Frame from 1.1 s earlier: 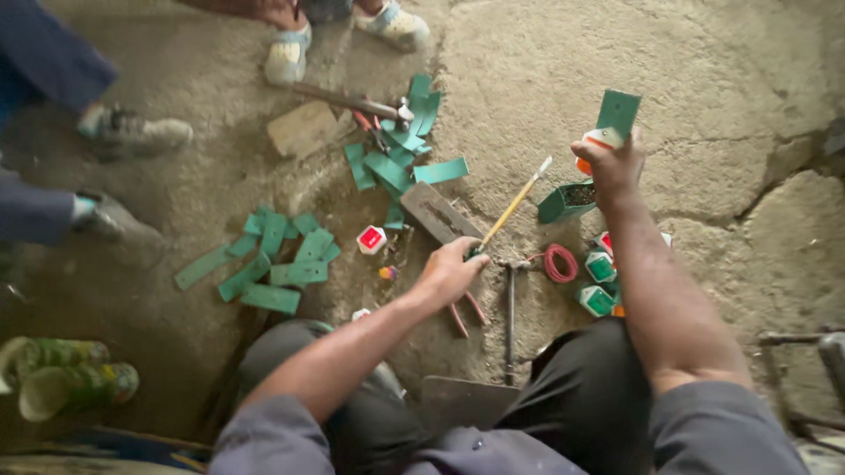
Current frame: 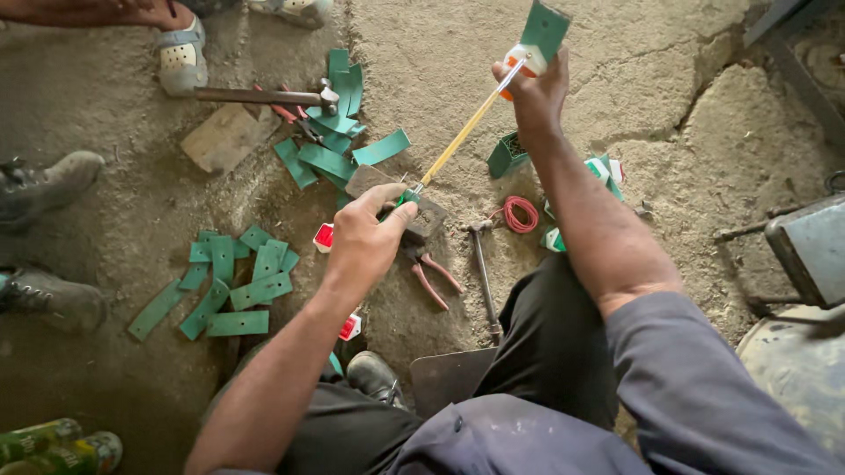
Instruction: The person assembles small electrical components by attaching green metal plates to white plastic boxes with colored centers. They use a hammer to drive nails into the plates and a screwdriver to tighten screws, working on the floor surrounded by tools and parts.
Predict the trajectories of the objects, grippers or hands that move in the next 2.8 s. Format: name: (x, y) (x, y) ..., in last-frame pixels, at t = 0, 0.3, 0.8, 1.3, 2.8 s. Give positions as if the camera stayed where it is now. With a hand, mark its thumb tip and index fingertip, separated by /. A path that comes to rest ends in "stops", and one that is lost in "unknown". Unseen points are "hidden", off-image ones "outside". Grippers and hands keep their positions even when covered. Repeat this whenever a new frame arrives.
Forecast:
long screwdriver with green handle and yellow shaft: (450, 148) (447, 150) (437, 162) (427, 166) (423, 155)
white and orange plastic box with green plate: (533, 49) (526, 49) (522, 53) (519, 57) (511, 58)
left hand: (411, 206)/(405, 189) (407, 204)/(409, 193) (396, 206)/(404, 210) (380, 208)/(390, 208) (379, 203)/(372, 196)
right hand: (496, 67)/(528, 47) (490, 71)/(517, 45) (488, 78)/(516, 51) (485, 80)/(519, 51) (478, 83)/(513, 58)

